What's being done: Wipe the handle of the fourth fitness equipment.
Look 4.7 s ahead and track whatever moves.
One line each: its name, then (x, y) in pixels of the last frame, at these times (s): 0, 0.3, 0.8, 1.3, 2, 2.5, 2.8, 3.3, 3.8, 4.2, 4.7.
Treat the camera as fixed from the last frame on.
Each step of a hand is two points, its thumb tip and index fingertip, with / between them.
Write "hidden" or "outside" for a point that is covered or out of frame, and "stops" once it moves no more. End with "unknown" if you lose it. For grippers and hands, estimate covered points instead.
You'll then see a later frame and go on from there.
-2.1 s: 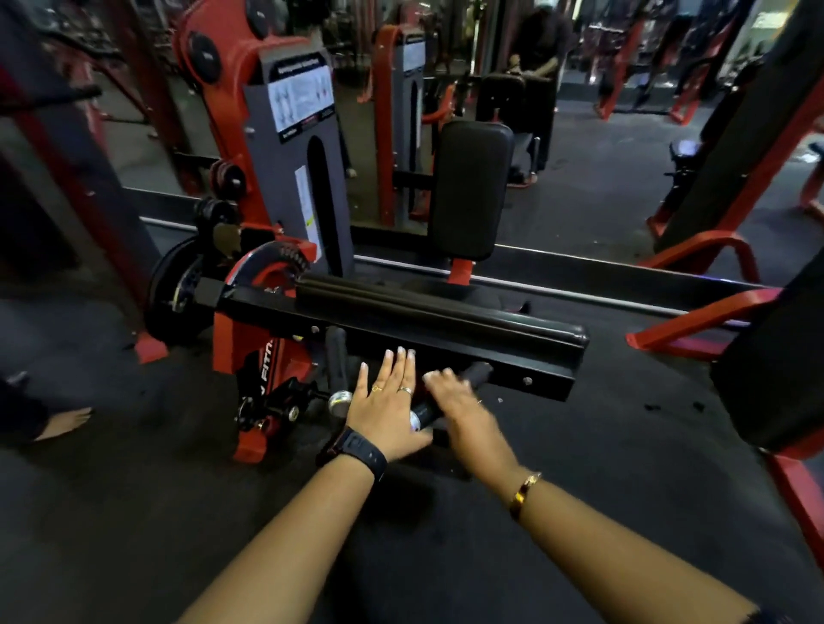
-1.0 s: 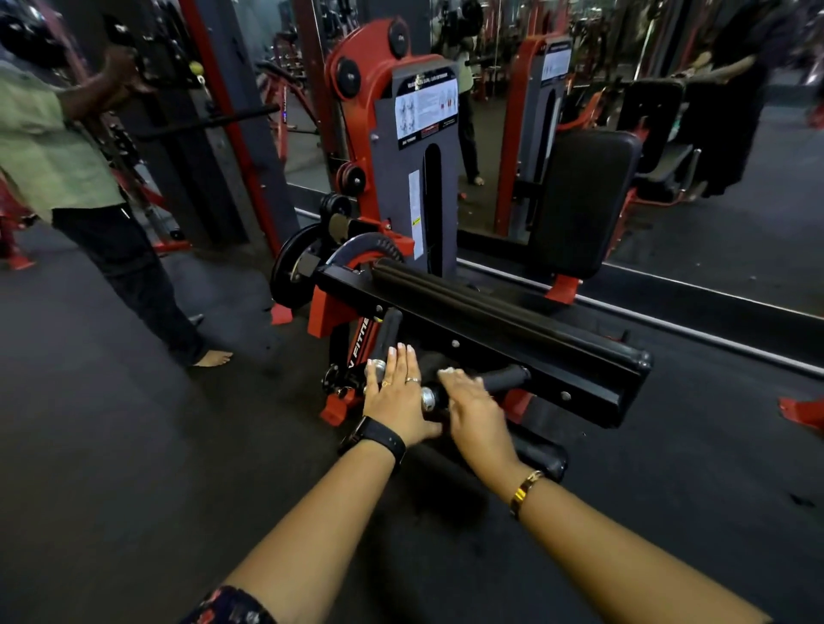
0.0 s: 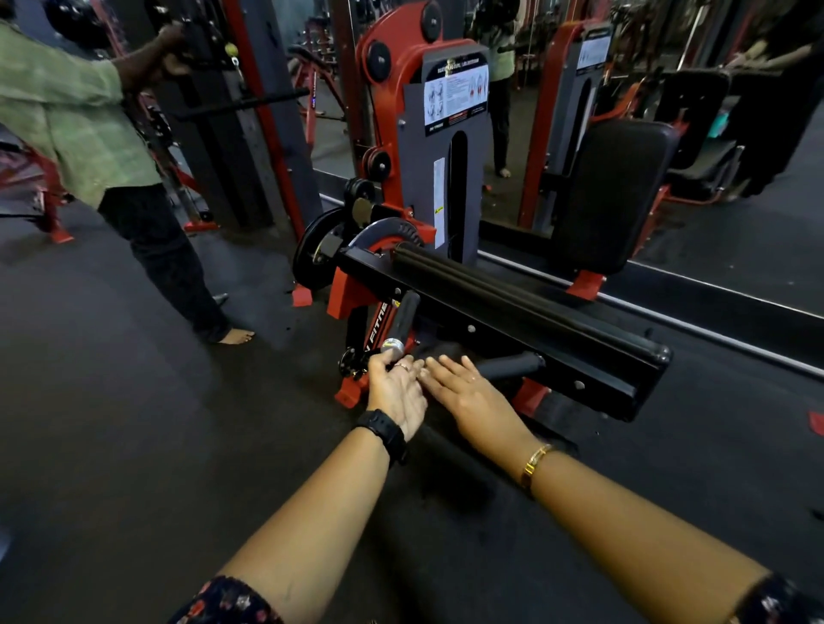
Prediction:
white cleaning wipe: (440, 354) (439, 352) (461, 351) (482, 350) (505, 354) (522, 356) (469, 393) (451, 404) (484, 389) (535, 384) (455, 358)
left hand: (395, 350)/(431, 349) (397, 347)/(430, 348) (400, 344)/(418, 349) (415, 337)/(430, 342) (438, 333)/(441, 330) (448, 338)/(431, 337) (461, 398)/(458, 338) (450, 408)/(459, 339) (443, 414)/(458, 340) (450, 401)/(450, 333) (449, 381)/(442, 331)
right hand: (450, 405)/(422, 370) (463, 387)/(444, 344) (465, 373)/(454, 347) (500, 401)/(483, 348) (467, 368)/(449, 338) (526, 385)/(525, 353) (470, 388)/(456, 384) (448, 413)/(436, 396) (483, 401)/(476, 382) (540, 388)/(532, 375) (464, 409)/(456, 357)

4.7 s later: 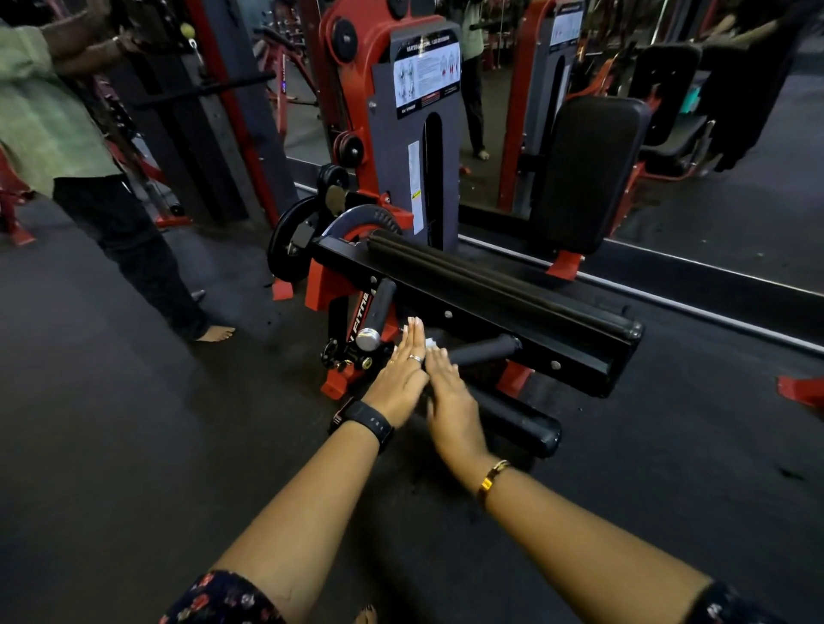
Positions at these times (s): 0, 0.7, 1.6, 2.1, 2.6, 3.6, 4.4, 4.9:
white cleaning wipe: (431, 345) (426, 350) (408, 353) (398, 355) (426, 364) (427, 351) (481, 343) hidden
left hand: (426, 368)/(417, 319) (421, 339)/(413, 317) (348, 335)/(392, 334) (340, 340)/(393, 344) (339, 334)/(391, 342) (437, 371)/(412, 316) (443, 371)/(415, 305) (442, 371)/(417, 304)
right hand: (442, 396)/(432, 344) (442, 397)/(425, 352) (411, 386)/(396, 360) (422, 380)/(404, 362) (436, 381)/(425, 348) (443, 388)/(426, 341) (508, 356)/(488, 322) (477, 350)/(459, 334)

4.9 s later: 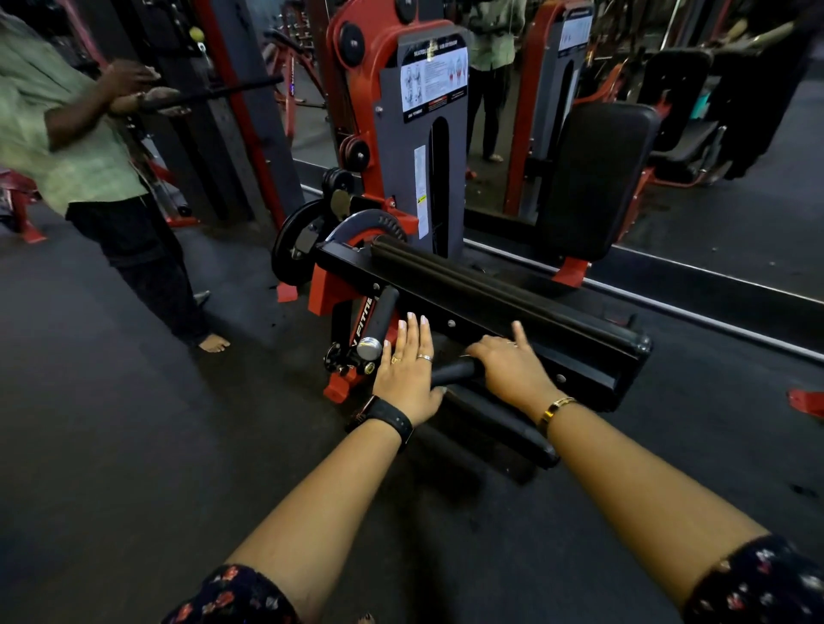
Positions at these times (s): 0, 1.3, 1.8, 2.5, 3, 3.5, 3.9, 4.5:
white cleaning wipe: hidden (455, 352) (437, 356) (430, 357) hidden hidden hidden hidden
left hand: (443, 382)/(419, 314) (440, 382)/(419, 316) (434, 377)/(416, 315) (416, 346)/(416, 332) (364, 338)/(402, 350) (360, 334)/(408, 347) (366, 340)/(415, 349) (380, 334)/(418, 339)
right hand: (479, 361)/(461, 345) (472, 406)/(460, 355) (442, 414)/(435, 357) (439, 402)/(429, 349) (402, 391)/(391, 374) (407, 393)/(394, 368) (422, 394)/(402, 369) (497, 364)/(481, 336)

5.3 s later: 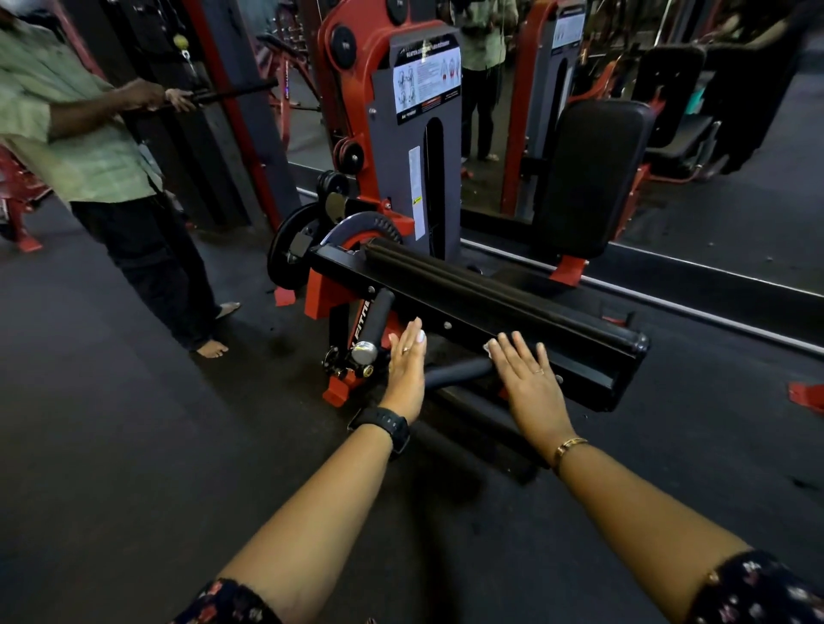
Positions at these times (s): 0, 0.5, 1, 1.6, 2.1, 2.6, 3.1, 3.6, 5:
white cleaning wipe: (488, 349) (497, 346) (487, 382) (463, 393) (496, 381) (451, 391) (478, 383) (433, 397) hidden
left hand: (416, 333)/(416, 318) (403, 327)/(417, 318) (443, 348)/(418, 328) (429, 347)/(413, 328) (444, 392)/(426, 327) (428, 386)/(425, 326) (430, 390)/(425, 326) (386, 351)/(409, 335) (360, 359)/(396, 356)
right hand: (517, 388)/(497, 339) (512, 386)/(505, 337) (513, 403)/(505, 347) (483, 431)/(472, 369) (510, 353)/(497, 347) (487, 369)/(437, 367) (528, 364)/(468, 350) (420, 393)/(414, 384) (418, 399)/(402, 389)

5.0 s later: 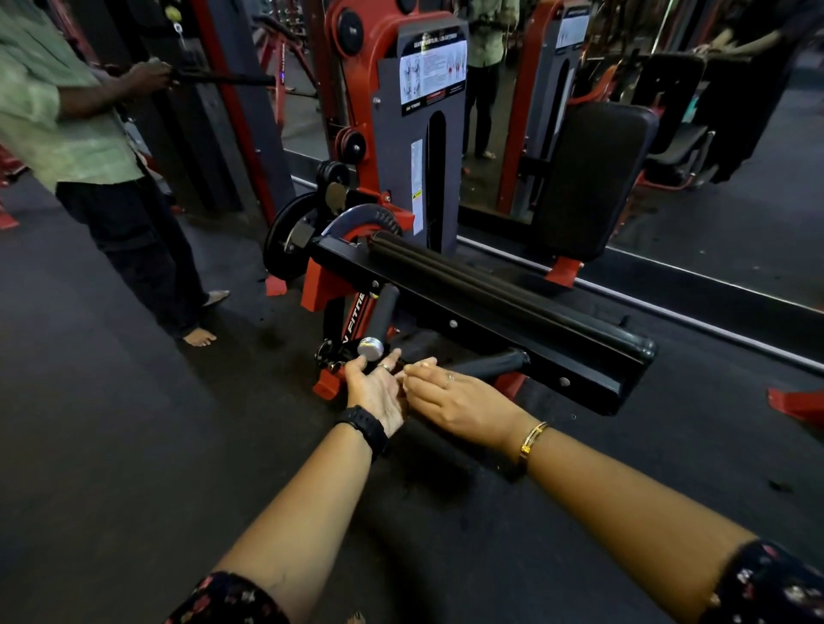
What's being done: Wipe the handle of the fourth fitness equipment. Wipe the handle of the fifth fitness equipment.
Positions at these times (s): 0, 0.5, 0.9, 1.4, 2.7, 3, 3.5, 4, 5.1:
white cleaning wipe: hidden hidden (448, 397) (448, 378) (487, 352) (500, 360) (432, 386) (456, 410) outside
left hand: (365, 356)/(401, 353) (367, 357)/(403, 354) (425, 359)/(423, 326) (443, 389)/(435, 321) (450, 385)/(447, 328) (450, 382)/(447, 327) (430, 357)/(431, 336) (425, 345)/(452, 345) outside
right hand: (426, 398)/(409, 387) (430, 389)/(415, 363) (467, 393)/(440, 360) (467, 392)/(459, 346) (511, 366)/(489, 339) (522, 388)/(503, 341) (457, 437)/(450, 368) (458, 428)/(449, 387) outside

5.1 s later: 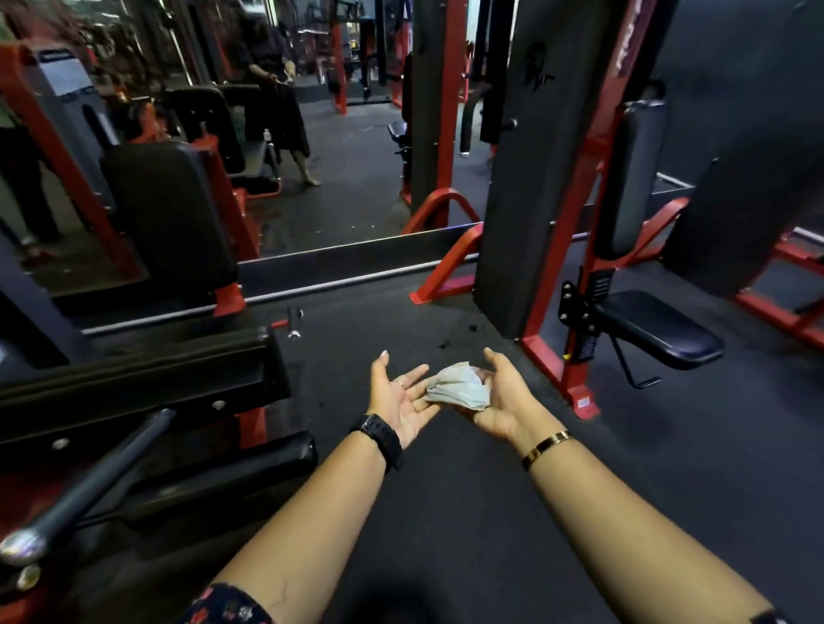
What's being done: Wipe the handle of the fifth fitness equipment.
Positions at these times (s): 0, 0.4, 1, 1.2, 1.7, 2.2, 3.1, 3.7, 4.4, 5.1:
white cleaning wipe: (460, 386) (513, 331) (453, 254) (428, 239) (381, 219) (362, 199) (296, 210) (253, 224) (250, 260) (281, 301)
left hand: (392, 351)/(434, 368) (495, 332)/(495, 320) (437, 254)/(441, 248) (408, 231)/(417, 230) (361, 211)/(371, 212) (342, 196)/(352, 200) (272, 212)/(288, 213) (232, 232)/(248, 225) (237, 276)/(243, 266) (285, 334)/(281, 335)
right hand: (476, 350)/(448, 370) (539, 298)/(509, 318) (483, 230)/(463, 246) (455, 219)/(437, 235) (398, 200)/(385, 216) (367, 180)/(362, 193) (295, 196)/(295, 203) (246, 217)/(248, 218) (251, 255)/(243, 263) (283, 301)/(280, 306)

